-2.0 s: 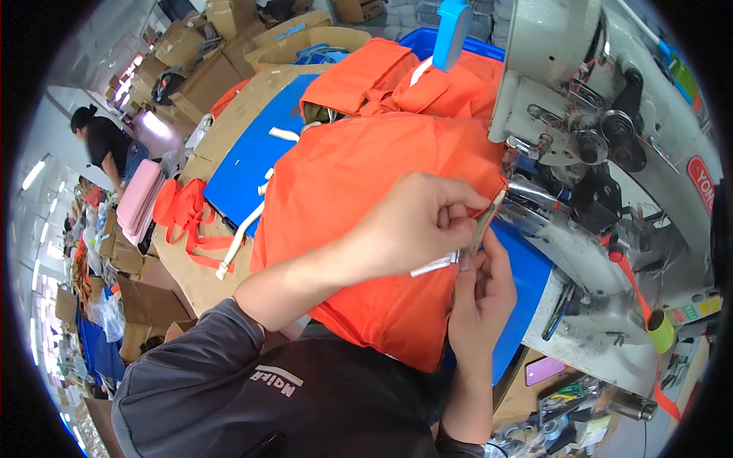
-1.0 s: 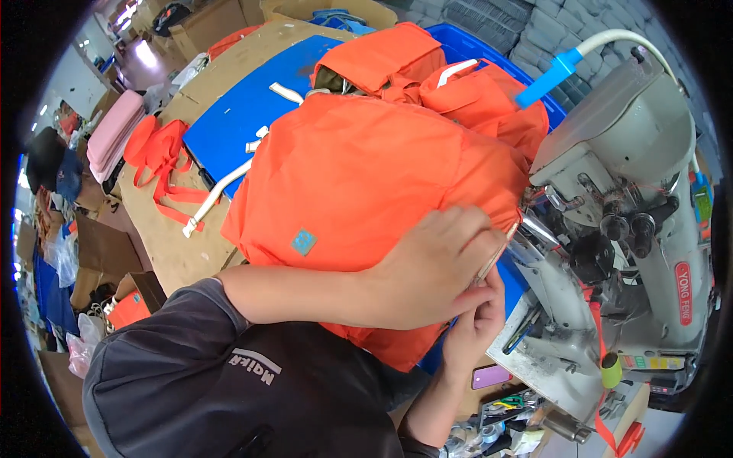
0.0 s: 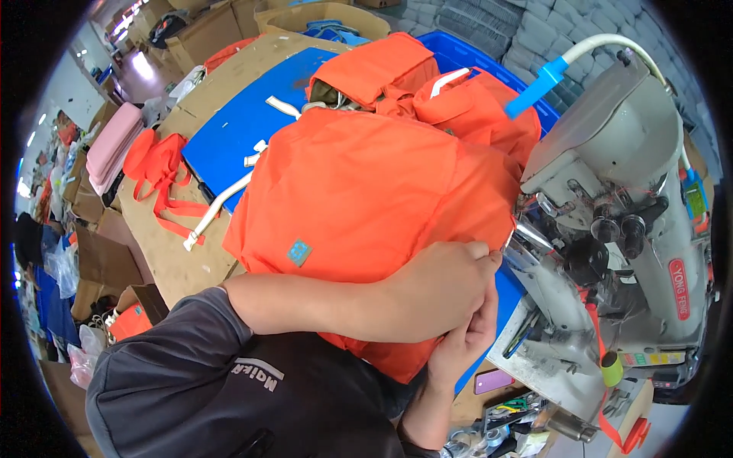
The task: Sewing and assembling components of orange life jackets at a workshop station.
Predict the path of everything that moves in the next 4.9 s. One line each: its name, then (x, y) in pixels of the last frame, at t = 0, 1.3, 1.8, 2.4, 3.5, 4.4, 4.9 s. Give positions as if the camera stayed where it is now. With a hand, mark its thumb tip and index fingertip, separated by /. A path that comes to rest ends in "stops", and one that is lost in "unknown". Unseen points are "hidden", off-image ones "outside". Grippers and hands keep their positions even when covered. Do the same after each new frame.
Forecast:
orange life jacket with grey patch and white label: (372, 223) (379, 216) (380, 214) (390, 223) (393, 223) (397, 221) (394, 214)
left hand: (477, 291)/(490, 259) (493, 272)/(510, 235) (478, 260)/(490, 242) (460, 275)/(486, 255) (531, 166)/(535, 159) (534, 171)/(531, 169) (522, 150)/(518, 135)
right hand: (468, 294)/(488, 266) (490, 272)/(502, 245) (482, 272)/(497, 246) (466, 289)/(502, 257) (483, 285)/(472, 300) (491, 278)/(478, 295) (491, 264)/(481, 282)

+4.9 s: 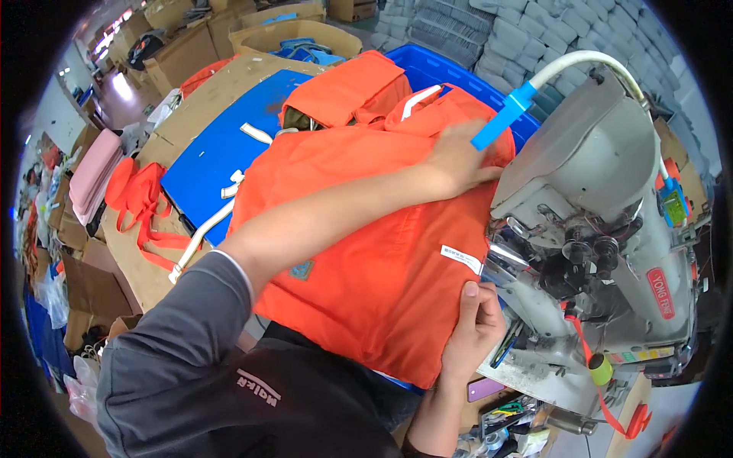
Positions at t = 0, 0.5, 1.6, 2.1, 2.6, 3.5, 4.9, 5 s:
orange life jacket with grey patch and white label: (372, 240) (377, 235) (365, 232) (364, 225) (369, 222) (374, 235) stops
right hand: (469, 284)/(460, 301) (462, 280)/(453, 297) (443, 310)/(440, 301) (468, 292)/(463, 280) (473, 280)/(475, 266) (434, 342)/(444, 320) (461, 297)/(461, 278) (463, 298)/(462, 277)

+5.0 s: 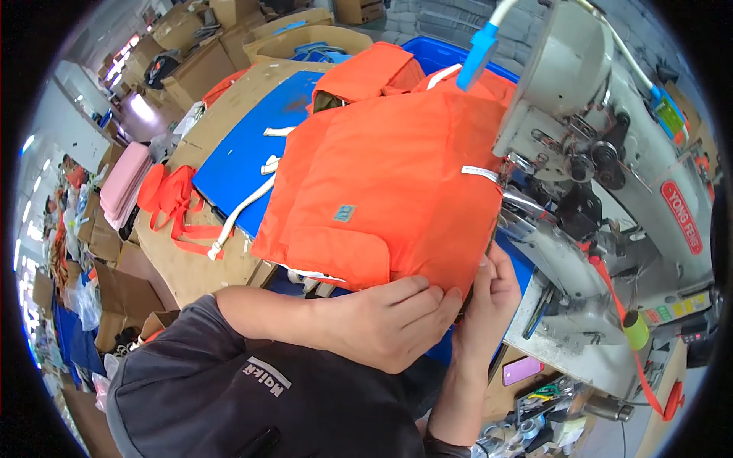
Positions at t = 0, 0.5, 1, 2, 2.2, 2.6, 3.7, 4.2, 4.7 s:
orange life jacket with grey patch and white label: (387, 192) (387, 182) (389, 174) (387, 177) (390, 172) (391, 161) stops
left hand: (421, 326)/(445, 306) (449, 307)/(466, 285) (454, 290)/(471, 269) (447, 288)/(469, 265) (451, 279)/(473, 254) (460, 259)/(479, 237) (472, 238)/(478, 225) (471, 236)/(477, 222) (470, 232)/(476, 220)
right hand: (483, 254)/(481, 234) (497, 233)/(489, 215) (492, 256)/(486, 239) (472, 277)/(462, 278) (475, 268)/(465, 270) (485, 247)/(477, 251) (516, 222)/(492, 234) (504, 218)/(490, 236) (502, 217)/(486, 235)

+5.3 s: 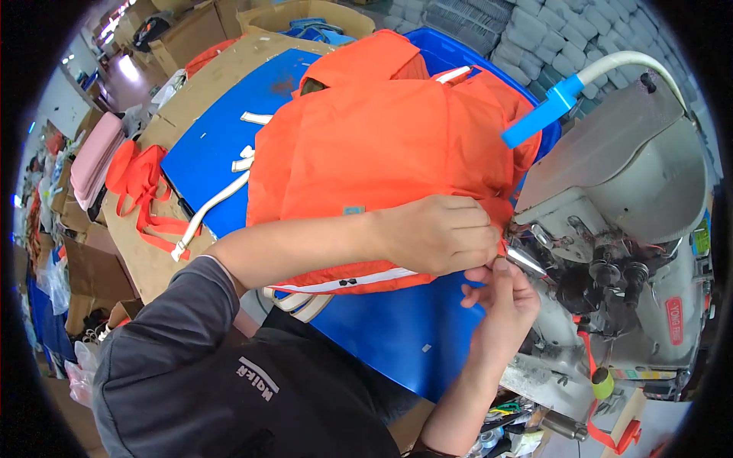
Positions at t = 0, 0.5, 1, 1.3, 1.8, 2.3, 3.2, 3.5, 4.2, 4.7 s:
orange life jacket with grey patch and white label: (387, 181) (380, 178) (382, 180) (382, 180) (377, 180) (379, 180) (354, 191) (334, 205) (346, 278) (362, 294)
left hand: (469, 260)/(483, 247) (480, 245)/(490, 238) (478, 236)/(493, 226) (481, 234)/(489, 224) (486, 227)/(491, 216) (488, 218)/(484, 213) (337, 217)/(332, 176) (316, 283)/(331, 242) (542, 252)/(458, 232) (514, 268)/(470, 241)
right hand: (502, 259)/(486, 261) (682, 365)/(690, 371) (640, 376)/(655, 375) (644, 407)/(664, 397) (581, 337)/(601, 330) (585, 332)/(593, 330) (356, 232)/(368, 221) (373, 234)/(376, 235) (355, 340)/(386, 316) (466, 346)/(510, 327)

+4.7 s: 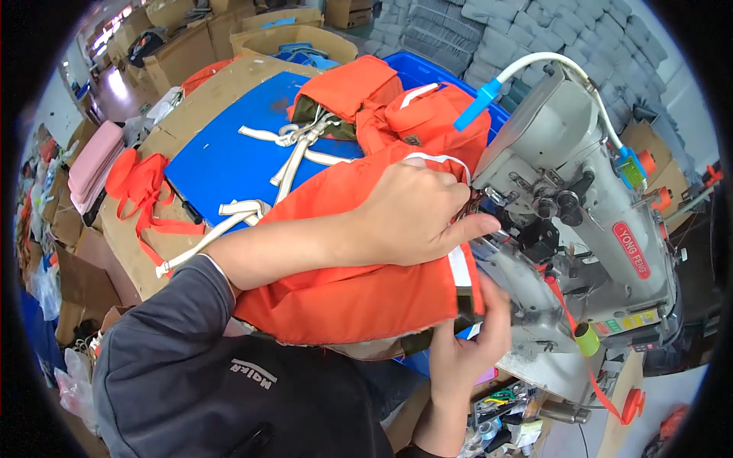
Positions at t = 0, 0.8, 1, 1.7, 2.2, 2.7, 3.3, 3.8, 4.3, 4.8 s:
orange life jacket with grey patch and white label: (361, 258) (348, 249) (352, 250) (346, 248) (349, 246) (353, 233) (357, 244) (357, 248) (359, 245) (365, 241)
left hand: (479, 225)/(442, 211) (443, 281)/(469, 253) (452, 283)/(474, 262) (455, 284)/(461, 271) (462, 283)/(463, 269) (407, 200)/(402, 188) (464, 230)/(460, 227) (464, 229)/(461, 228) (464, 221)/(452, 223) (467, 217)/(452, 221)
right hand: (451, 299)/(484, 274) (447, 267)/(456, 268) (460, 284)/(468, 282) (447, 288)/(462, 285) (453, 292)/(463, 289) (387, 222)/(406, 218) (463, 240)/(459, 241) (472, 235)/(470, 235) (473, 233)/(473, 235) (478, 230)/(477, 234)

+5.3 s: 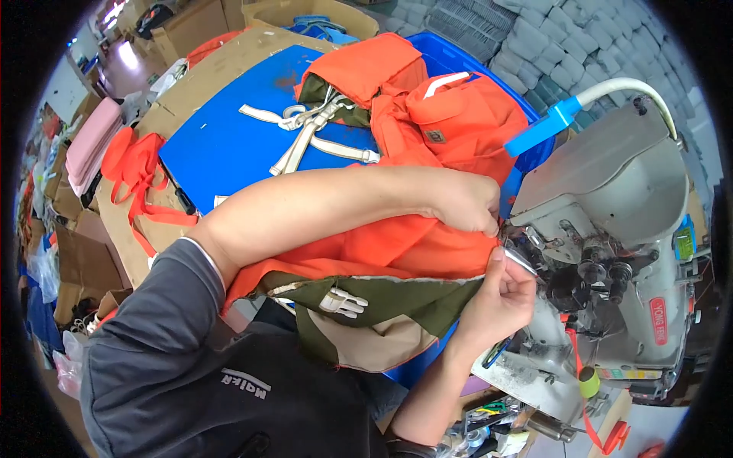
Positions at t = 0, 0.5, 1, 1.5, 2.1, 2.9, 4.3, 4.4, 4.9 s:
orange life jacket with grey patch and white label: (369, 250) (367, 246) (366, 247) (366, 248) (366, 248) (366, 252) (371, 256) (374, 256) (375, 265)
left hand: (491, 235)/(478, 233) (494, 230)/(482, 228) (486, 233)/(478, 227) (459, 289)/(471, 249) (455, 291)/(468, 269) (413, 317)/(441, 286) (498, 215)/(492, 219) (492, 217)/(490, 224) (493, 199)/(497, 197)
right hand: (502, 251)/(502, 257) (663, 384)/(672, 383) (647, 378)/(658, 372) (474, 266)/(472, 262) (484, 256)/(478, 256) (468, 278)/(473, 269) (469, 289)/(467, 279) (470, 289)/(470, 280) (471, 290)/(473, 279)

